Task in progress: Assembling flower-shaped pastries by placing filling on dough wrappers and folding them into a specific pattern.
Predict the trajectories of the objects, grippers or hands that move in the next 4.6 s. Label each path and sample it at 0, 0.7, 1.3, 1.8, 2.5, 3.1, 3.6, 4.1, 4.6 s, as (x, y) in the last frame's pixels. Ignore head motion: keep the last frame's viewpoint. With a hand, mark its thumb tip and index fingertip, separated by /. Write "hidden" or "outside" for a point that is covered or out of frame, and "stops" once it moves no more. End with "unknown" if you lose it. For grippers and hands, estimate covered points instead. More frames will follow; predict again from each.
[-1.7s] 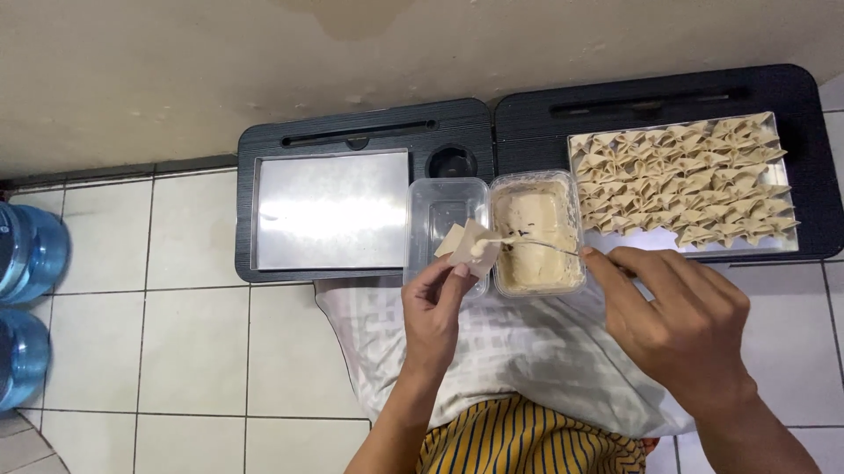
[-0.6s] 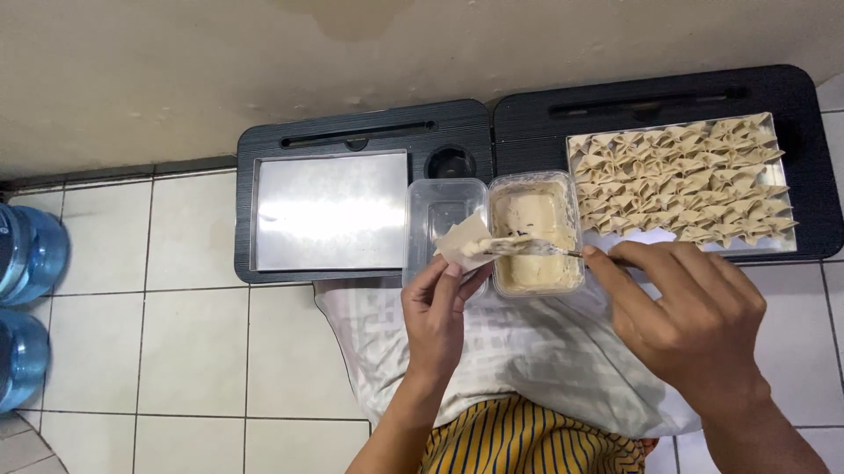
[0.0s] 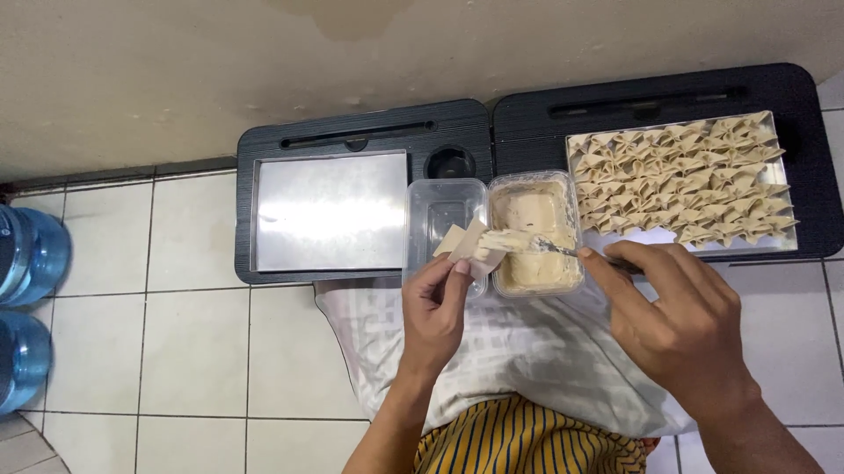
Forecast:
square dough wrapper with filling: (476, 249) (483, 249) (477, 243) (468, 236) (463, 234) (452, 231) (450, 239) stops
metal fork: (551, 246) (562, 239) (538, 241) (538, 257) (537, 229) (534, 254) (536, 239) (544, 232) (537, 233)
left hand: (465, 266)/(477, 283) (469, 261)/(482, 274) (468, 256)/(494, 256) (456, 255)/(477, 256) (453, 253)/(470, 275) (439, 251)/(463, 252) (435, 255)/(458, 268) (440, 256)/(461, 246) (437, 254)/(461, 240)
right hand: (633, 276)/(593, 256) (646, 274)/(608, 248) (602, 268)/(572, 245) (599, 280)/(573, 260) (601, 256)/(572, 236) (597, 272)/(569, 255) (606, 254)/(580, 242) (623, 240)/(600, 237) (609, 241)/(590, 238)

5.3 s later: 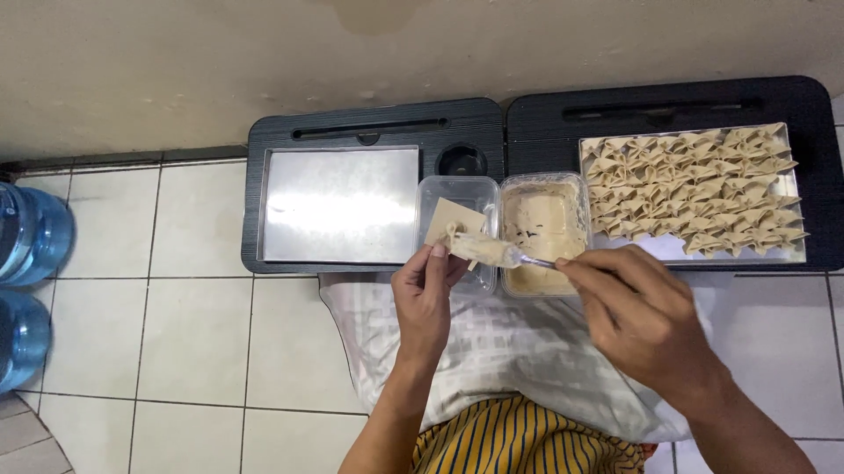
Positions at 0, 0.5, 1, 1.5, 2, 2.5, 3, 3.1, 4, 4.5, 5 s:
square dough wrapper with filling: (455, 228) (457, 231) (453, 229) (452, 233) (452, 233) (456, 237) (455, 232) (453, 232) (468, 253) (486, 262) (491, 260)
metal fork: (529, 259) (537, 232) (528, 217) (532, 219) (534, 227) (522, 218) (540, 205) (555, 206) (551, 251) hidden hidden
left hand: (441, 247)/(466, 248) (441, 249)/(456, 273) (439, 248)/(462, 262) (436, 249)/(456, 268) (435, 247)/(458, 264) (442, 248)/(463, 239) (439, 246)/(461, 255) (437, 248)/(457, 259) (443, 254)/(465, 267) (467, 256)/(489, 273) (471, 262)/(496, 265)
right hand: (589, 281)/(569, 265) (600, 254)/(585, 239) (582, 242)/(565, 221) (588, 234)/(572, 225) (593, 245)/(574, 231) (577, 234)/(558, 219) (595, 222)/(583, 207) (608, 226)/(599, 212) (593, 260)/(580, 240) (509, 271)/(507, 269) (513, 258)/(518, 259)

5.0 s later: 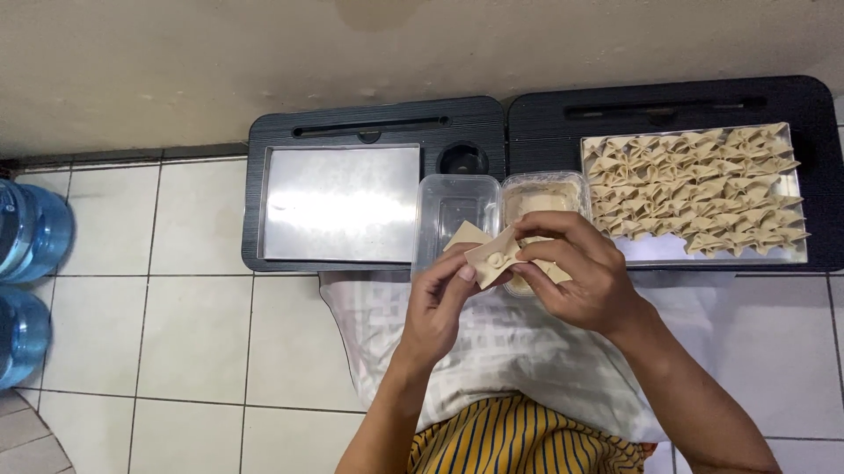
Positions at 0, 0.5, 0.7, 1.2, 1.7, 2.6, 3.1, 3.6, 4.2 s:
left hand: (473, 260)/(498, 264) (499, 274)/(499, 257) (499, 270)/(502, 258) (499, 268)/(501, 264) (504, 269)/(508, 267) (492, 272)/(496, 258) (498, 269)/(499, 263) (501, 276)/(500, 275) (505, 278)/(496, 268)
right hand: (515, 256)/(520, 258) (511, 258)/(518, 259) (504, 256)/(512, 258) (503, 256)/(512, 255) (503, 262)/(510, 236) (512, 261)/(517, 233) (509, 267)/(510, 242) (508, 272)/(507, 247) (511, 267)/(514, 245)

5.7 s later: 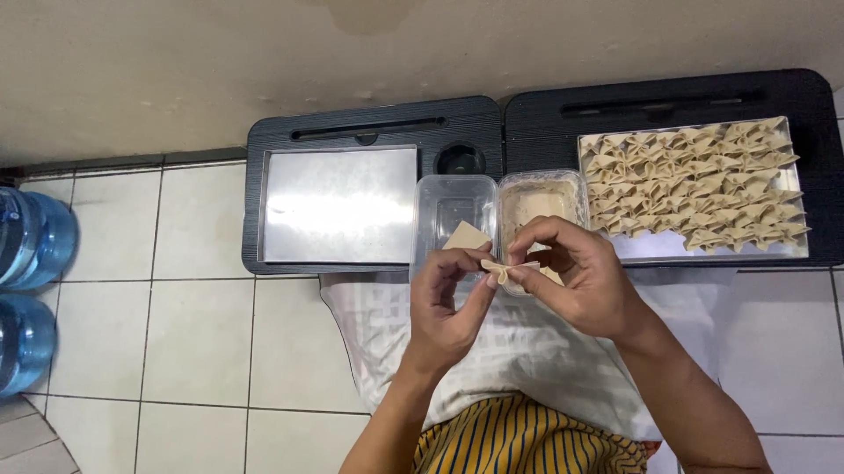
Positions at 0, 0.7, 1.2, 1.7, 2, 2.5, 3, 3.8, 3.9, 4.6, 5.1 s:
square dough wrapper with filling: (502, 270) (501, 270) (494, 261) (495, 262) (493, 264) (487, 269) (486, 273) (487, 276) stops
left hand: (497, 277)/(478, 272) (508, 280)/(500, 267) (483, 271)/(467, 265) (485, 274)/(470, 268) (486, 275)/(473, 270) (479, 279)/(470, 273) (480, 282)/(471, 280) (478, 277)/(477, 269) (479, 277)/(478, 269) (481, 280)/(483, 274) (486, 287)/(481, 279)
right hand: (510, 274)/(511, 252) (510, 270)/(512, 248) (514, 275)/(520, 260) (512, 272)/(524, 258) (504, 271)/(514, 265) (504, 268)/(500, 263) (503, 271)/(499, 269) (494, 283)/(494, 274) stops

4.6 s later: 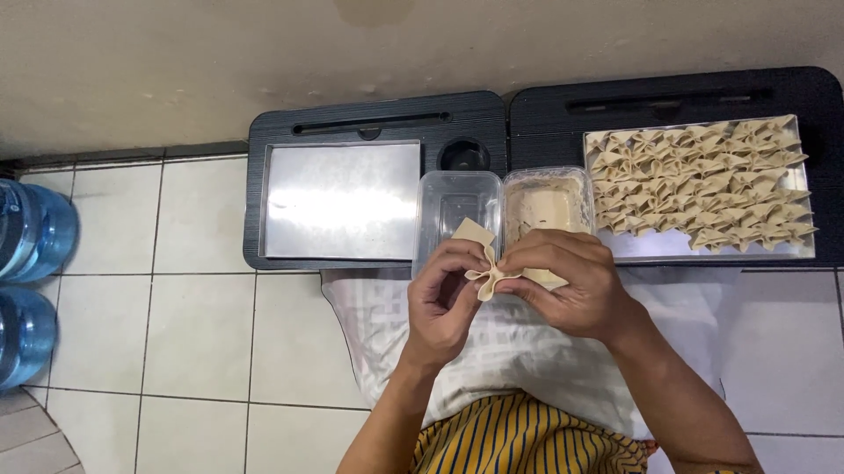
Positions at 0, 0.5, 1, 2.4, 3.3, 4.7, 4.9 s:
square dough wrapper with filling: (493, 275) (494, 279) (500, 285) (507, 295) (505, 287) (517, 303) (516, 296)
left hand: (487, 278)/(488, 272) (491, 285)/(486, 276) (495, 291)/(492, 285) (509, 299)/(496, 292) (508, 294)/(498, 283) (500, 291)/(511, 286) (501, 293)/(501, 286)
right hand: (501, 278)/(500, 271) (498, 282)/(502, 270) (502, 289)/(504, 277) (515, 292)/(506, 286) (517, 280)/(509, 281) (523, 296)/(517, 299) (526, 292)/(518, 294)

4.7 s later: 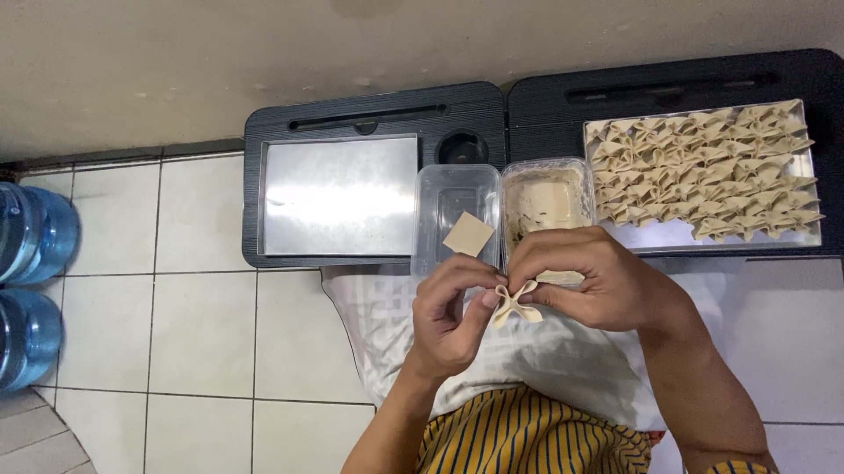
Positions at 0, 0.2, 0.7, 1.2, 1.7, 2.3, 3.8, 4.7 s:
square dough wrapper with filling: (513, 300) (512, 294) (504, 288) (500, 289) (498, 291) (501, 290) (605, 262) (693, 236)
left hand: (496, 289)/(507, 283) (497, 290)/(497, 284) (505, 294)/(495, 288) (505, 295)/(490, 289) (499, 294)/(489, 290) (502, 295)/(493, 289) (536, 304)/(539, 283) (530, 307)/(538, 296)
right hand: (519, 293)/(513, 296) (522, 288)/(515, 292) (513, 285)/(504, 284) (507, 287)/(497, 283) (508, 288)/(496, 287) (511, 288)/(503, 286) (627, 276)/(623, 256) (705, 244)/(713, 231)

